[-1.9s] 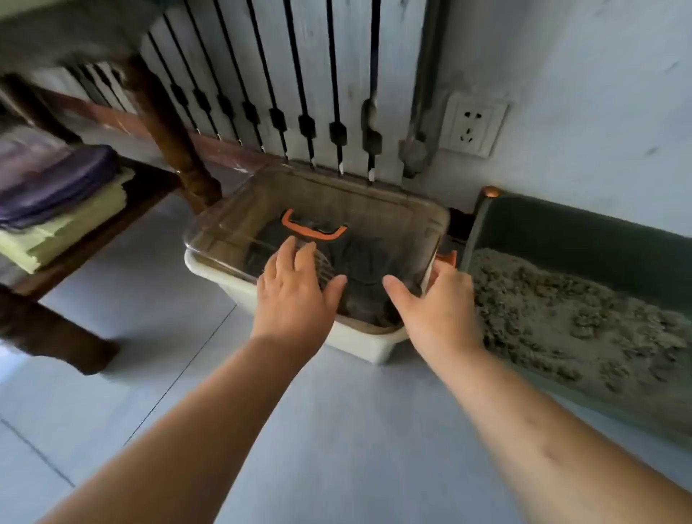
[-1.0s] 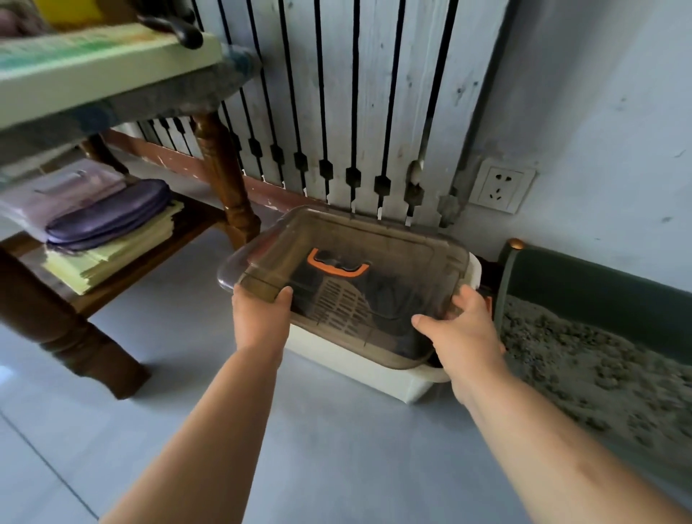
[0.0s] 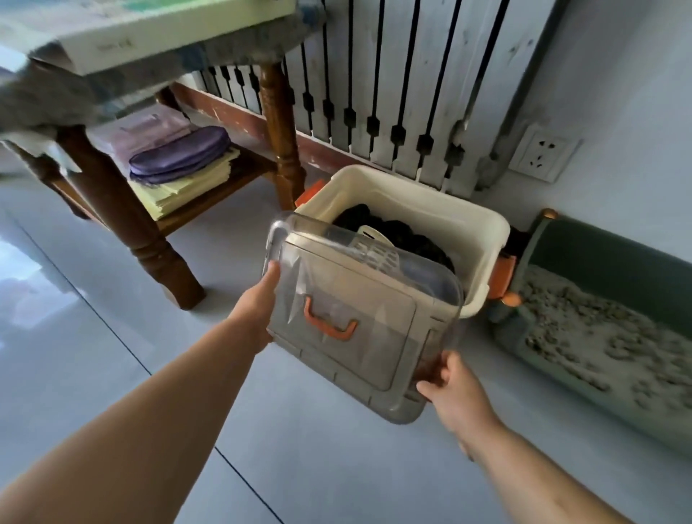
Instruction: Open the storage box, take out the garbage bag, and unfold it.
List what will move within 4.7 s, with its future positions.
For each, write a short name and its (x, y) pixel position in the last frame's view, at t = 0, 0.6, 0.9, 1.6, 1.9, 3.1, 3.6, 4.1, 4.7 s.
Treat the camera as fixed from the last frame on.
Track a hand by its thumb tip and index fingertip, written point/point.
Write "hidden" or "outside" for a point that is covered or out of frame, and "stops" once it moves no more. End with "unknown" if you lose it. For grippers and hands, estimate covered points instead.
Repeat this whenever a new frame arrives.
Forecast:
cream slotted litter scoop: (376, 252) (376, 252) (376, 252) (393, 230) (558, 217) (592, 369) stops
black garbage bag: (405, 238) (405, 238) (405, 238) (405, 238) (405, 238) (470, 245) (567, 173) outside outside
left hand: (277, 253)/(286, 285) (337, 229)/(316, 221) (339, 226)/(323, 214) (364, 227)/(358, 211) (407, 248)/(401, 235) (447, 227)/(439, 229) (551, 204)/(568, 174) (587, 301)/(581, 278) outside/(634, 333)
right hand: (419, 386)/(423, 355) (477, 268)/(479, 265) (415, 247)/(408, 250) (441, 250)/(441, 249) (569, 264)/(576, 257) (534, 285)/(540, 266) (564, 201)/(552, 201) outside outside

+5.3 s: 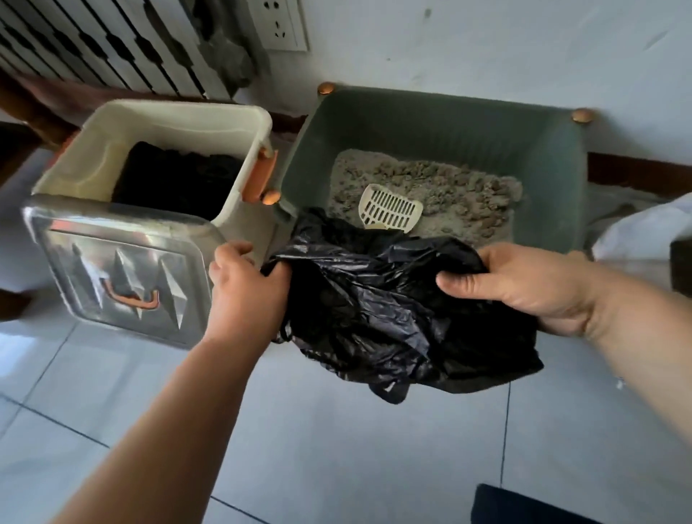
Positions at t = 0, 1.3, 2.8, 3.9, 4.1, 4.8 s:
cream slotted litter scoop: (387, 212) (387, 212) (387, 212) (387, 212) (387, 212) (427, 210)
black garbage bag: (395, 308) (390, 343) (396, 398) (368, 385) (357, 375) (367, 359)
left hand: (280, 258)/(250, 244) (312, 313)/(329, 321) (329, 338)/(323, 360) (302, 378)/(297, 369) (275, 343)/(283, 349) (289, 305)/(296, 315)
right hand: (439, 290)/(421, 305) (489, 284)/(457, 287) (391, 474)/(400, 445) (403, 336)/(404, 355) (408, 317)/(406, 297) (452, 224)/(466, 235)

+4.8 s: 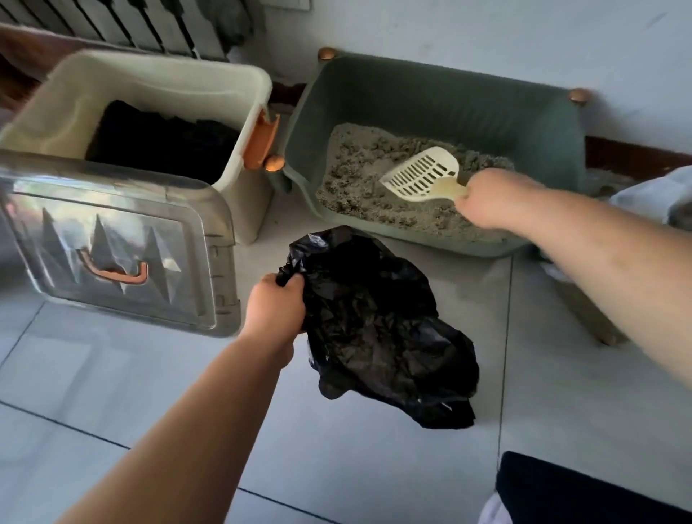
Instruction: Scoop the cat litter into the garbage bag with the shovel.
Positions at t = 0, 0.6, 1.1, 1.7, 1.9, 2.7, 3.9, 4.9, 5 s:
cream slotted litter scoop: (432, 182) (408, 207) (367, 191) (397, 173) (401, 172) (413, 162) (410, 168) (390, 256) (399, 237)
black garbage bag: (378, 327) (373, 318) (359, 318) (355, 315) (359, 316) stops
left hand: (297, 275)/(303, 286) (291, 272)/(296, 283) (272, 280)/(277, 289) (273, 272)/(276, 285) (277, 271)/(281, 281) (283, 270)/(288, 279) (276, 273)/(281, 279) stops
right hand: (463, 193)/(474, 206) (436, 223)/(440, 225) (382, 212)/(386, 209) (421, 206)/(424, 196) (430, 204)/(432, 192) (443, 200)/(446, 184) (455, 215)/(451, 193) (477, 256)/(443, 237) (484, 254)/(456, 232)

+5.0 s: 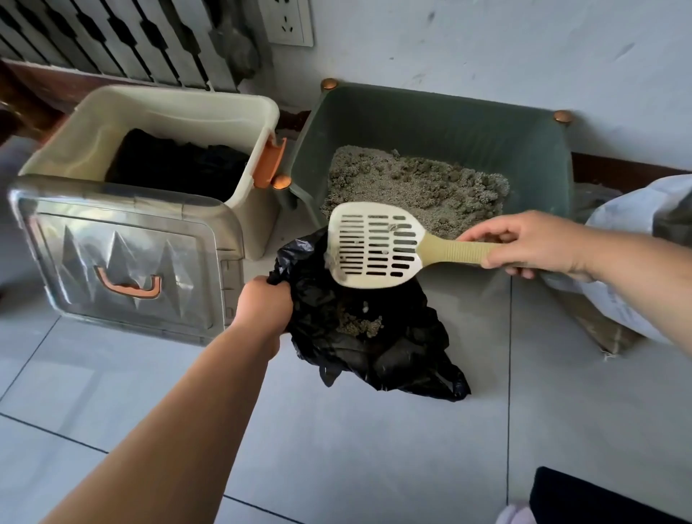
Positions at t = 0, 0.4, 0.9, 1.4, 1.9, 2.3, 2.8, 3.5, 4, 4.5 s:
cream slotted litter scoop: (400, 247) (451, 242) (438, 230) (428, 196) (444, 184) (441, 187) (447, 208) (418, 229) (394, 298) (438, 224)
black garbage bag: (365, 324) (372, 318) (372, 313) (365, 307) (358, 307) (357, 309) (365, 313) (368, 320) (363, 325) (368, 317)
left hand: (282, 289)/(290, 293) (300, 287)/(307, 290) (306, 277)/(310, 284) (298, 269)/(303, 274) (289, 273)/(295, 275) (288, 271)/(293, 277) (318, 266)/(312, 275) (317, 269)/(308, 270) (300, 276)/(296, 281) (314, 272)/(311, 276)
right hand: (481, 262)/(454, 241) (472, 246)/(458, 250) (451, 250)/(439, 240) (437, 224)/(435, 230) (444, 224)/(437, 226) (448, 229)/(445, 228) (466, 251)/(462, 249) (480, 282)/(466, 275) (462, 333)/(445, 302) (487, 272)/(473, 273)

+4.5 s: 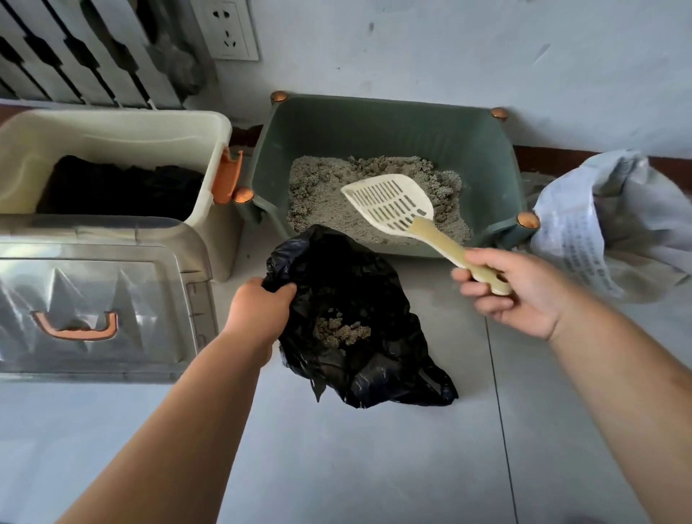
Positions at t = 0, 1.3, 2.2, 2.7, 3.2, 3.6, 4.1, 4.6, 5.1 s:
cream slotted litter scoop: (409, 218) (435, 186) (412, 179) (409, 200) (407, 214) (367, 234) (332, 302) (362, 214) (342, 209)
black garbage bag: (351, 321) (355, 315) (351, 319) (352, 320) (345, 328) (312, 348) (313, 357) (315, 350) (320, 348)
left hand: (291, 282)/(287, 288) (301, 274)/(300, 279) (290, 281)/(288, 289) (286, 282)/(284, 288) (268, 312)/(266, 318) (232, 338)/(239, 344) (224, 365)/(233, 369) (237, 353)/(244, 358) (253, 338)/(254, 333)
right hand: (461, 258)/(448, 261) (438, 219)/(432, 222) (428, 221)/(423, 223) (436, 236)/(429, 241) (440, 246)/(435, 255) (436, 267)/(423, 270) (406, 311)/(388, 292) (416, 237)/(409, 232) (373, 197)/(374, 208)

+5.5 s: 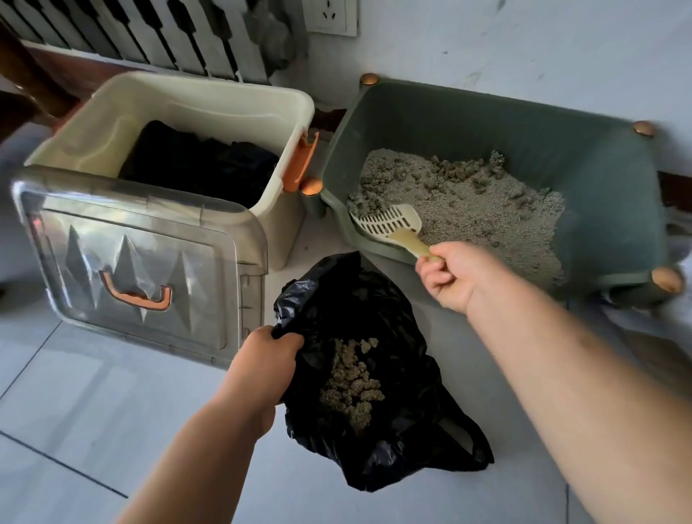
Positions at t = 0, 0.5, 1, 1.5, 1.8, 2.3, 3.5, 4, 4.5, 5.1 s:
cream slotted litter scoop: (397, 229) (400, 191) (423, 196) (444, 212) (469, 212) (460, 219) (437, 273) (531, 207) (470, 205) (425, 186)
black garbage bag: (368, 376) (363, 370) (367, 376) (372, 378) (373, 376) (370, 375) (369, 379) (377, 374) (373, 361) (370, 359)
left hand: (295, 346)/(300, 343) (290, 342)/(297, 344) (297, 341)/(301, 346) (301, 335)/(307, 338) (307, 330)/(311, 335) (299, 332)/(310, 334) (300, 326)/(302, 314) (324, 314)/(326, 323) (319, 299)/(317, 305) (312, 298)/(316, 302)
right hand: (426, 252)/(414, 253) (414, 225)/(409, 230) (448, 244)/(445, 245) (481, 263)/(473, 262) (495, 268)/(488, 266) (502, 270)/(496, 271) (527, 322)/(508, 301) (550, 235)/(540, 238) (497, 231)/(495, 243) (453, 225)/(451, 227)

